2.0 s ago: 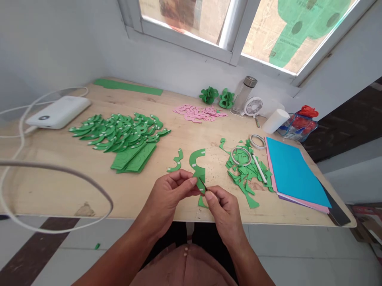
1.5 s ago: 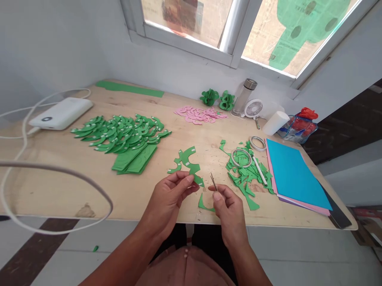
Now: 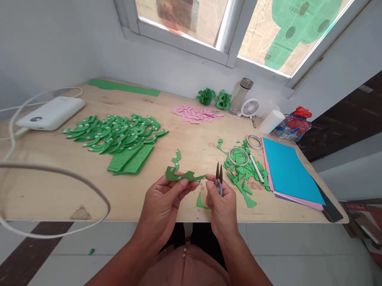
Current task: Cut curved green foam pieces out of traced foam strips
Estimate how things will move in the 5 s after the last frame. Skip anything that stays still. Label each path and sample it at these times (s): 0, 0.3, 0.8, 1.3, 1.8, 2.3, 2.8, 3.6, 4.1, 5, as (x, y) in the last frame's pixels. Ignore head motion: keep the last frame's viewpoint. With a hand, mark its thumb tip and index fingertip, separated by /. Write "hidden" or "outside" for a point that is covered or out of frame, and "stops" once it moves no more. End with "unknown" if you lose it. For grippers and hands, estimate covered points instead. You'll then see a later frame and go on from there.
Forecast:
blue thread snips: (220, 179) (222, 176) (218, 181) (226, 185) (248, 191) (268, 203) (264, 195) (261, 191) (257, 183) (261, 182)
curved green foam piece: (185, 176) (191, 178) (194, 179) (169, 166) (169, 171) stops
long green foam offcut: (202, 203) (202, 203) (202, 203) (202, 203) (202, 203) (243, 187) hidden hidden hidden hidden
half-round green foam scrap: hidden hidden (191, 194) (196, 181) (196, 181) (201, 173) (204, 172) (210, 180) hidden hidden
thin green foam scrap: (220, 145) (220, 145) (220, 145) (220, 145) (220, 145) (220, 145) (220, 145) (220, 145) (220, 145) (223, 152)
left hand: (191, 179)/(185, 176) (192, 180)/(188, 178) (187, 190)/(190, 183) (167, 174)/(165, 175) (190, 195)/(193, 183) (226, 180)/(229, 163) (207, 183)/(204, 174) (205, 181)/(210, 177) (236, 177)/(238, 179) (225, 151)/(224, 146)
right hand: (209, 180)/(207, 179) (208, 178)/(210, 183) (211, 181)/(203, 183) (216, 183)/(210, 185) (240, 189)/(233, 189) (259, 199)/(250, 197) (257, 194)/(254, 189) (253, 190)/(249, 187) (251, 178)/(245, 178) (257, 178)/(251, 178)

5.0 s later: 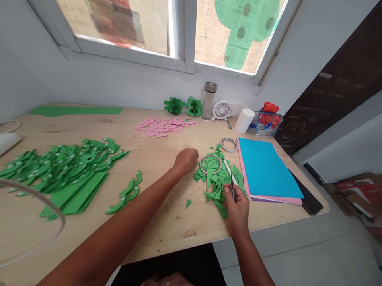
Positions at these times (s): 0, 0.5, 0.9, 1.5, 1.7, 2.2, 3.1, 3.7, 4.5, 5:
blue thread snips: (233, 190) (233, 190) (233, 191) (234, 190) (233, 190) (234, 190) (234, 190) (234, 190) (238, 183) (249, 190)
thin white tape roll: (210, 164) (210, 164) (210, 164) (210, 164) (211, 166) (222, 169) stops
left hand: (197, 161)/(196, 155) (193, 158)/(193, 153) (184, 158)/(183, 157) unknown
right hand: (226, 187)/(223, 187) (226, 188)/(223, 188) (227, 188)/(224, 188) (227, 189)/(224, 188) (227, 189)/(224, 188) (227, 189)/(224, 187) (228, 189)/(225, 187) (228, 189)/(225, 188) (230, 186)/(228, 184) (241, 192)/(238, 190)

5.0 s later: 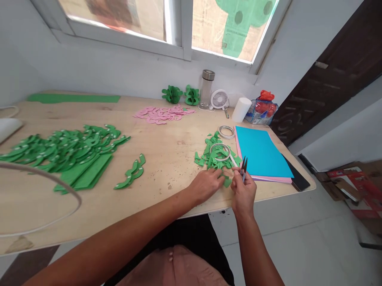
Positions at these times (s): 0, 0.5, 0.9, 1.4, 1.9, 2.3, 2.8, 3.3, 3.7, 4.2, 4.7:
blue thread snips: (244, 170) (240, 175) (217, 168) (211, 168) (216, 171) stops
curved green foam piece: (131, 179) (131, 179) (131, 179) (131, 179) (128, 179) (131, 174) (124, 166) (135, 168) (136, 167) (136, 164) (136, 168)
left hand: (218, 181)/(220, 183) (220, 180)/(221, 183) (209, 193)/(214, 197) (132, 196)/(141, 193) (122, 185)/(121, 186) (128, 177)/(128, 178) (123, 174)/(123, 177) (138, 175)/(137, 173) (140, 173)/(138, 174) (140, 175)/(139, 174) (132, 180)/(132, 178)
right hand: (236, 169)/(233, 169) (232, 173)/(232, 168) (216, 169)/(214, 162) (208, 181)/(207, 171) (197, 188)/(195, 177) (197, 188)/(196, 178) (198, 189)/(197, 179) (200, 191)/(196, 182) (202, 192)/(198, 185) (200, 192)/(198, 184) (184, 198)/(180, 189)

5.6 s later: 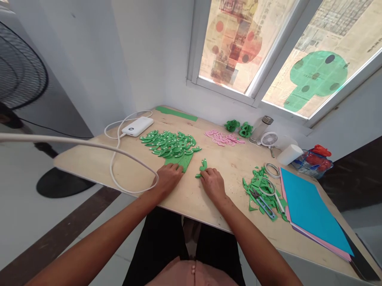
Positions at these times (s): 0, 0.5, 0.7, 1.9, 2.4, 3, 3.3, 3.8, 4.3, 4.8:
curved green foam piece: (202, 168) (202, 163) (203, 162) (189, 157) stops
curved green foam piece: (204, 168) (203, 162) (204, 163) (189, 162) stops
stack of green foam strips: (178, 163) (183, 171) (186, 182) (221, 192) (222, 193) stops
left hand: (182, 173)/(182, 175) (184, 187)/(189, 180) (186, 205)/(191, 193) (214, 208)/(219, 197) (208, 193)/(205, 189) (206, 193)/(205, 194) (208, 192)/(206, 196) (206, 190)/(206, 187) (204, 190)/(204, 187) (203, 191)/(204, 189)
right hand: (202, 177)/(200, 177) (203, 169)/(201, 167) (205, 170)/(202, 167) (238, 176)/(234, 172) (263, 203)/(263, 200) (248, 199)/(245, 195) (219, 205)/(216, 199) (218, 207)/(216, 197) (218, 204)/(214, 195) (217, 203)/(213, 195)

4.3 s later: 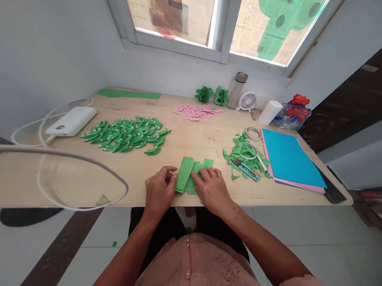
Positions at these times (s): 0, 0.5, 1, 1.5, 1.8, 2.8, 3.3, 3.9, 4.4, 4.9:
blue thread snips: (245, 168) (245, 168) (245, 168) (245, 168) (245, 168) (244, 168) (253, 162) (213, 173) (207, 175) (201, 183)
traced green foam strip: (184, 174) (184, 174) (175, 173) (184, 171) (193, 174) (176, 169) (170, 167) (177, 167) (168, 164) (175, 161)
left hand: (175, 175)/(177, 171) (175, 176)/(177, 174) (166, 174)/(166, 171) (172, 176)/(170, 173) (182, 180)/(180, 175) (181, 173)/(174, 177) (179, 170)/(172, 173) (185, 170)/(183, 172) (188, 168)/(186, 171) (195, 163)/(192, 168)
right hand: (196, 185)/(191, 176) (194, 184)/(189, 176) (193, 187)/(188, 177) (193, 178)/(191, 179) (193, 176)/(202, 187) (244, 171)/(247, 172) (249, 166)/(251, 164) (199, 174)/(202, 177) (210, 169)/(197, 177) (205, 177)/(195, 187)

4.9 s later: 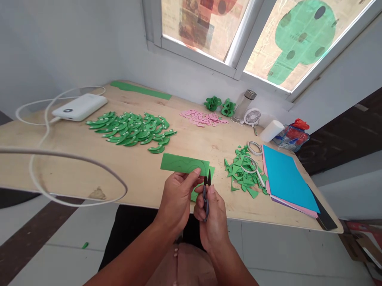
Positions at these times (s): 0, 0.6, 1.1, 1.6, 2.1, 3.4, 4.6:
right hand: (211, 185)/(199, 193) (213, 185)/(206, 203) (213, 185)/(206, 204) (213, 184)/(206, 204) (212, 184)/(207, 204) (213, 186)/(206, 204) (211, 188)/(201, 203)

